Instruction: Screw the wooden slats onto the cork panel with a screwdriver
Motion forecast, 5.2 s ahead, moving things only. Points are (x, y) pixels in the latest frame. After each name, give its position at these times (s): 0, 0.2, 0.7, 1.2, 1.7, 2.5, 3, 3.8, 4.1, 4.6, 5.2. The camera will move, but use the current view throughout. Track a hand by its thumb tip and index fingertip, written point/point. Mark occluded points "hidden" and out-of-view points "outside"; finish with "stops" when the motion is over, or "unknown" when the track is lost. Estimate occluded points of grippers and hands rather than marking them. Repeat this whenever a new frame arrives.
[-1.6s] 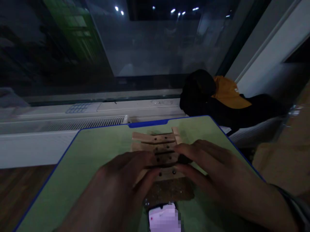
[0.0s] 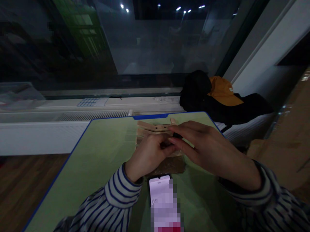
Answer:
right hand: (174, 140)/(167, 130) (174, 140)/(168, 132) (173, 141)/(171, 134) (175, 142)/(170, 136) (175, 141)/(169, 129) (176, 141)/(171, 134) (176, 140)/(170, 132) (176, 141)/(171, 135) (174, 141)/(171, 134) (178, 142)/(170, 134) (177, 141)/(170, 128)

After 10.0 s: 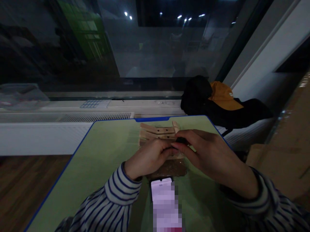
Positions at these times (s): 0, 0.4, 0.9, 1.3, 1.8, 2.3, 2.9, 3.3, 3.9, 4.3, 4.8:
right hand: (177, 146)/(175, 138) (177, 145)/(175, 135) (177, 144)/(178, 138) (177, 146)/(171, 134) (177, 145)/(176, 138) (180, 144)/(172, 138) (177, 144)/(175, 137) (179, 144)/(173, 140) (178, 145)/(172, 134) (179, 144)/(174, 138) (179, 145)/(171, 133)

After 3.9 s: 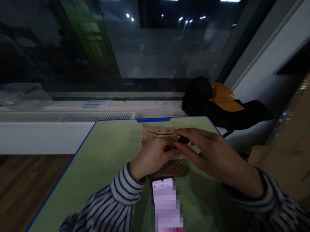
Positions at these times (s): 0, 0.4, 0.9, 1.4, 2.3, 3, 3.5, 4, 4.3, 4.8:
right hand: (180, 145)/(174, 134) (181, 144)/(176, 139) (181, 145)/(173, 133) (179, 146)/(177, 138) (181, 146)/(177, 139) (183, 147)/(173, 138) (181, 146)/(178, 140) (182, 147)/(176, 141) (179, 145)/(178, 140) (180, 145)/(176, 139)

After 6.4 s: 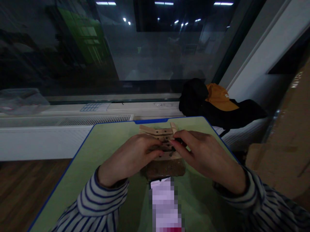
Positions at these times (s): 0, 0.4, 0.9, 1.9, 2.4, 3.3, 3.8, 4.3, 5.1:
left hand: (164, 153)/(171, 149) (142, 158)/(143, 145) (141, 156)/(145, 151) (142, 156)/(145, 150) (140, 153)/(143, 144) (177, 150)/(179, 150) (175, 150)/(176, 152) (175, 150)/(179, 152) (176, 151)/(178, 154)
right hand: (174, 144)/(174, 140) (174, 143)/(174, 139) (175, 143)/(175, 139) (175, 143)/(174, 140) (174, 143)/(174, 140) (177, 145)/(167, 137) (174, 144)/(170, 140) stops

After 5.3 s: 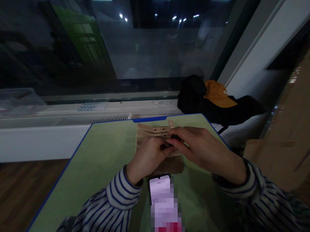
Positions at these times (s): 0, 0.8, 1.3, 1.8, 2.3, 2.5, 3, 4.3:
right hand: (171, 142)/(168, 135) (171, 144)/(169, 135) (171, 143)/(171, 140) (176, 145)/(170, 138) (173, 144)/(172, 140) (174, 146)/(169, 136) (172, 143)/(169, 137) (173, 145)/(167, 133)

